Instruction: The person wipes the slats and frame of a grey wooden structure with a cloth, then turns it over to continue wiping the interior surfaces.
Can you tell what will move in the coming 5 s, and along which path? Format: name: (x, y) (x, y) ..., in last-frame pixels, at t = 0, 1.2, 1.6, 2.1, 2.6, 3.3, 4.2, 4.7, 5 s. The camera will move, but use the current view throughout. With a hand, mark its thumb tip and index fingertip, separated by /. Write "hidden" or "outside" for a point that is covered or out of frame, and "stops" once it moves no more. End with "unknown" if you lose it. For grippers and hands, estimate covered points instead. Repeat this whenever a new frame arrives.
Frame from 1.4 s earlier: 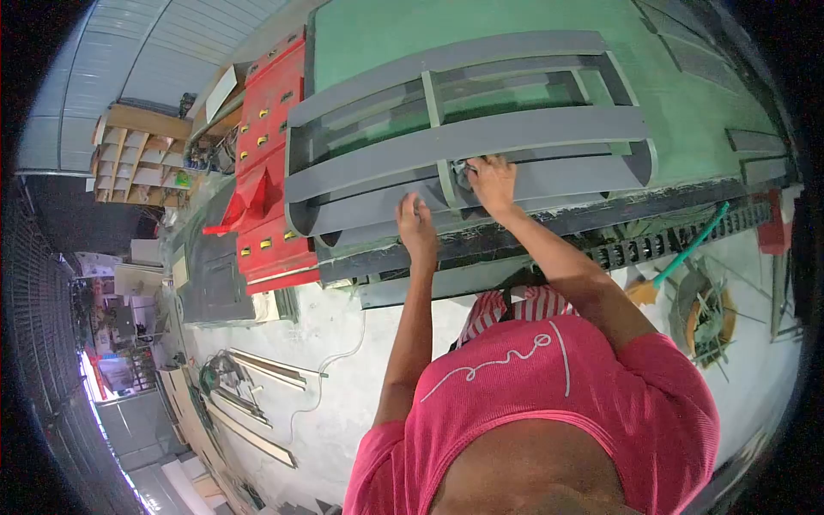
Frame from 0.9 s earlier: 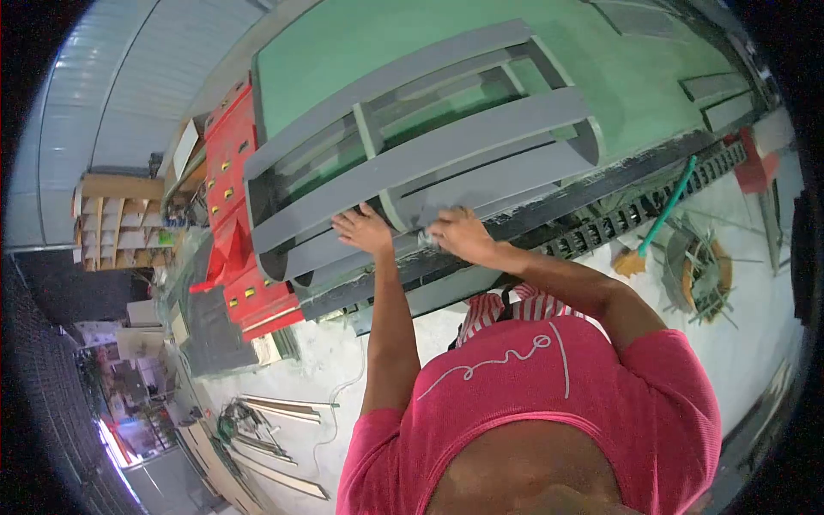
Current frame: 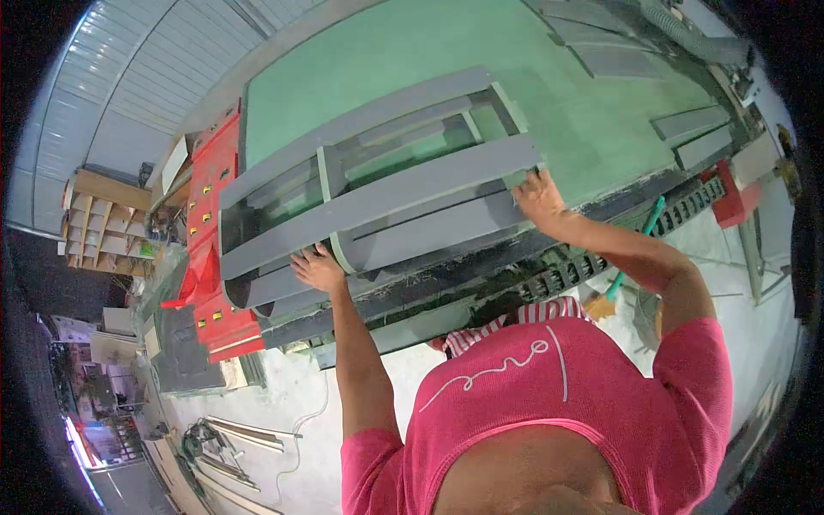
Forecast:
small grey-blue cloth: (519, 182) (489, 59) (386, 98) (312, 171) (374, 273) (367, 271) (464, 245) (384, 279) (394, 176)
right hand: (531, 203)/(521, 188) (492, 61)/(487, 50) (386, 96)/(382, 87) (317, 161)/(308, 161) (377, 271)/(373, 261) (377, 272)/(372, 265) (467, 240)/(457, 228) (392, 273)/(382, 262) (404, 172)/(394, 160)

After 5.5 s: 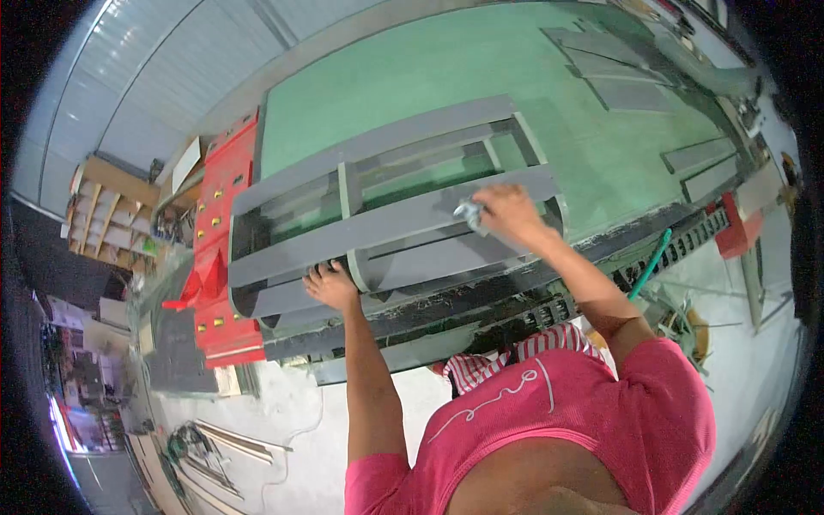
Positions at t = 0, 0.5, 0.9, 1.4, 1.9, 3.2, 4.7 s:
small grey-blue cloth: (470, 214) (536, 189) (527, 180) (501, 99) (373, 128) (385, 266) (223, 235)
left hand: (336, 263)/(322, 263) (333, 263)/(320, 264) (333, 263)/(319, 265) (329, 263)/(316, 262) (328, 261)/(312, 263) (313, 275)/(302, 268) (277, 284)/(271, 283)
right hand: (484, 212)/(478, 201) (548, 202)/(549, 185) (537, 187)/(537, 173) (500, 99)/(502, 88) (372, 131)/(373, 121) (388, 274)/(386, 261) (221, 238)/(224, 230)

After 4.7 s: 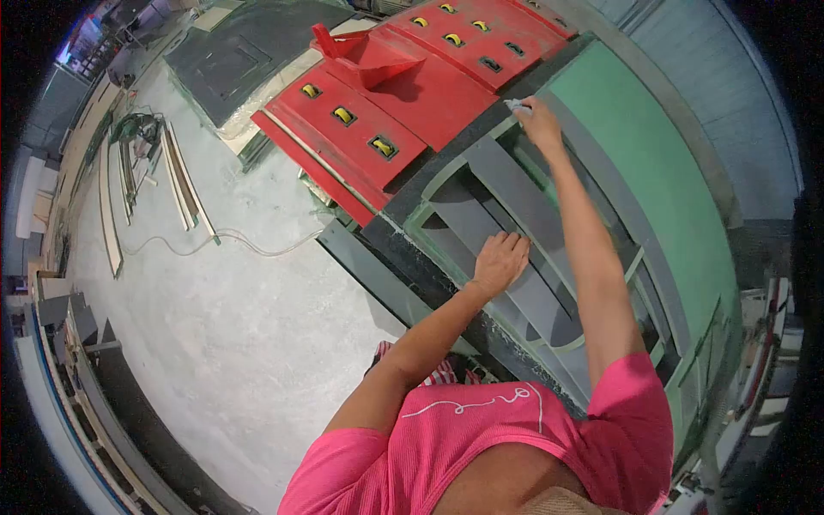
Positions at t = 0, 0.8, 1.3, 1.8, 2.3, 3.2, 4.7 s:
small grey-blue cloth: (518, 107) (503, 173) (577, 333) (548, 351) (576, 324) (454, 188) (539, 318)
left hand: (525, 251)/(524, 243) (527, 257)/(527, 248) (528, 254)/(531, 247) (542, 363)/(555, 343) (566, 333)/(576, 328) (453, 213)/(451, 204) (539, 319)/(543, 306)
right hand: (515, 108)/(521, 104) (517, 179)/(509, 174) (582, 343)/(580, 337) (550, 352)/(544, 344) (584, 366)/(592, 359) (581, 365)/(594, 356) (580, 372)/(594, 366)

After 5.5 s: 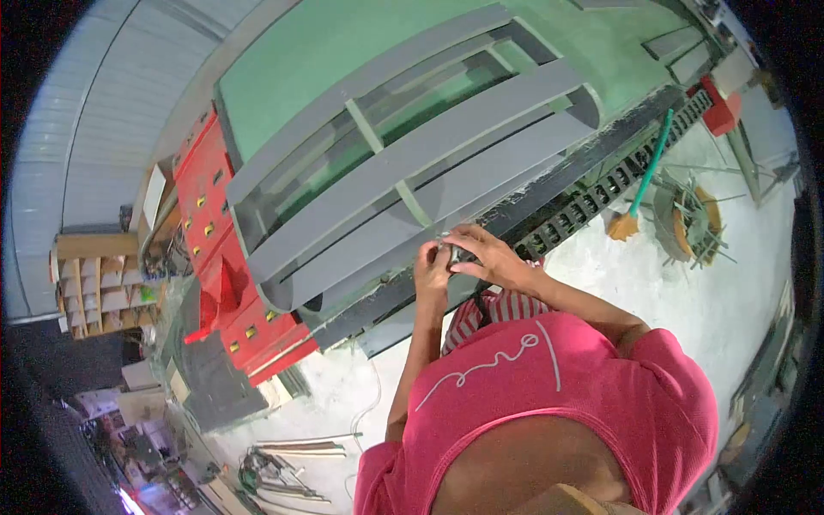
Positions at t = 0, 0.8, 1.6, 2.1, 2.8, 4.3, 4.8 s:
small grey-blue cloth: (448, 251) (454, 185) (577, 110) (591, 60) (577, 70) (592, 99) (513, 12)
left hand: (447, 249)/(443, 243) (355, 219)/(325, 228) (347, 221)/(324, 237) (345, 222)/(326, 238) (345, 222)/(328, 237) stops
right hand: (458, 266)/(448, 237) (471, 202)/(457, 181) (589, 132)/(578, 115) (604, 65)/(593, 53) (579, 73)/(572, 73) (591, 100)/(580, 96) (511, 12)/(510, 12)

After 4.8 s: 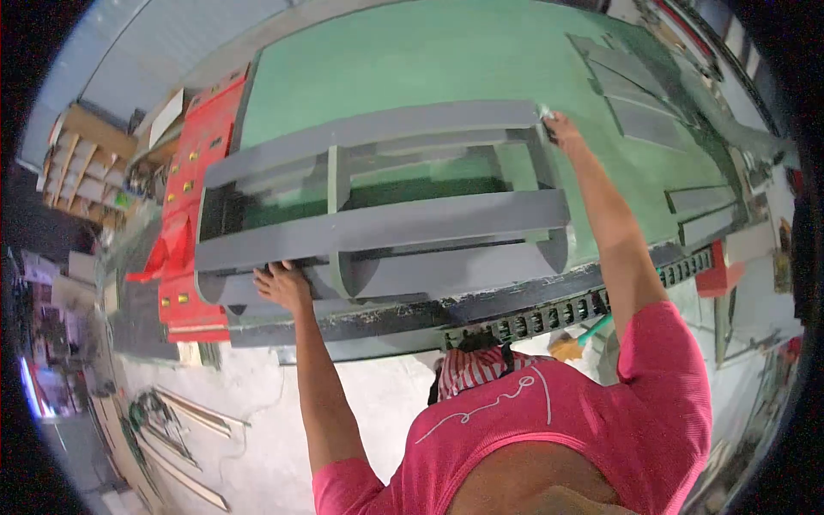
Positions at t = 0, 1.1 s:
small grey-blue cloth: (545, 116) (564, 317)
right hand: (541, 116)/(542, 114) (579, 315)/(566, 302)

